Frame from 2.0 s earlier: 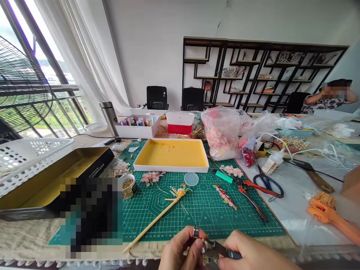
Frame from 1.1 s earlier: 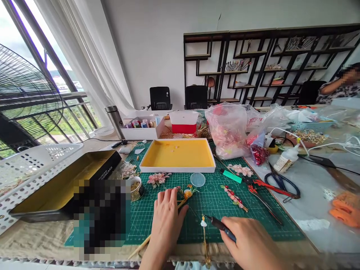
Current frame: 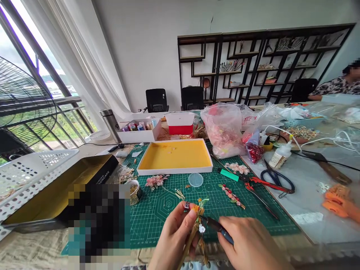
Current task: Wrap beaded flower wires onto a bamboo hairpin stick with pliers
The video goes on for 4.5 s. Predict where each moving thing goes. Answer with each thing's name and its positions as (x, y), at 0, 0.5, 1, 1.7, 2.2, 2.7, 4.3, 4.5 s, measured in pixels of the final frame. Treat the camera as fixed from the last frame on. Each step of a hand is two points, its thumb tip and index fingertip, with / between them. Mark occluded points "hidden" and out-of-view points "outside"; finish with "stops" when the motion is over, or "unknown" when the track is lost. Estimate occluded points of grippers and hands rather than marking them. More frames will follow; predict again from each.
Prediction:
bamboo hairpin stick with yellow beaded flowers: (193, 232) (201, 234) (204, 231) hidden hidden hidden (203, 232) (204, 231)
small pliers with dark blue handles: (218, 227) (222, 232) (223, 237) (222, 245) (217, 243) (220, 249) hidden (222, 238)
white bead charm with gold tassel: (203, 241) (208, 243) (208, 244) (207, 254) (203, 251) (205, 253) hidden (205, 255)
left hand: (198, 208)/(199, 213) (203, 210)/(207, 216) (205, 211)/(205, 223) unknown
right hand: (223, 230)/(221, 236) (224, 235)/(226, 248) (220, 238)/(229, 257) (228, 247)/(231, 259) (213, 247)/(221, 267) (217, 254)/outside unknown

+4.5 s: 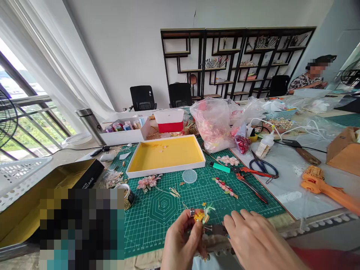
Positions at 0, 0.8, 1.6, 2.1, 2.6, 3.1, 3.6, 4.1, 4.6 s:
bamboo hairpin stick with yellow beaded flowers: (201, 226) (204, 211) (207, 222) (207, 223) (200, 221) (209, 222) (212, 217) (210, 218) (207, 220)
small pliers with dark blue handles: (220, 229) (221, 215) (222, 218) (222, 217) (224, 225) (226, 231) (228, 231) stops
white bead charm with gold tassel: (204, 250) (207, 231) (213, 232) (215, 234) (212, 234) (209, 234) (213, 232) (214, 235) hidden
left hand: (203, 217)/(203, 215) (195, 218)/(201, 201) (200, 222)/(205, 232) (204, 222)/(205, 238) (199, 210)/(200, 205) (208, 204)/(208, 211) (213, 209)/(211, 209) (213, 211)/(210, 211) (209, 214)/(207, 213)
right hand: (243, 230)/(229, 232) (235, 215)/(227, 217) (244, 217)/(233, 222) (241, 213)/(232, 218) unknown

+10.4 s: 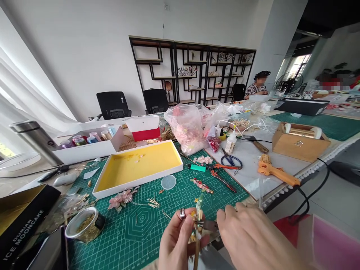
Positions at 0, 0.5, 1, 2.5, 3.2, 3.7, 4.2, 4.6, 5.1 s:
bamboo hairpin stick with yellow beaded flowers: (197, 244) (202, 241) (198, 239) (194, 256) (194, 268) outside (183, 234) (185, 248) (189, 246)
small pliers with dark blue handles: hidden hidden hidden (218, 216) (217, 216) outside (216, 235) (202, 218) (208, 218)
white bead charm with gold tassel: hidden hidden hidden hidden hidden (184, 249) (191, 245) hidden hidden
left hand: (193, 214)/(194, 213) (194, 214)/(194, 212) (193, 214)/(190, 207) (189, 207)/(191, 219) (189, 214)/(191, 224) (164, 228)/(162, 230) (182, 228)/(180, 229) (183, 221)/(185, 228) (184, 215)/(187, 223)

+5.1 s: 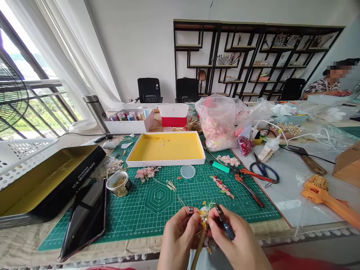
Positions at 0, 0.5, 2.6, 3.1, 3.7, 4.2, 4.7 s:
bamboo hairpin stick with yellow beaded flowers: (201, 240) (204, 223) (202, 239) (209, 223) (207, 222) (211, 222) (209, 231)
small pliers with dark blue handles: (225, 222) (242, 211) hidden (227, 215) (231, 224) (235, 222) (234, 213)
left hand: (202, 209)/(202, 218) (202, 211)/(202, 215) (207, 217)/(208, 224) (208, 224)/(211, 220) (203, 215)/(208, 215) (206, 215)/(209, 213) (208, 213)/(210, 214)
right hand: (211, 216)/(212, 226) (228, 207)/(223, 213) unknown

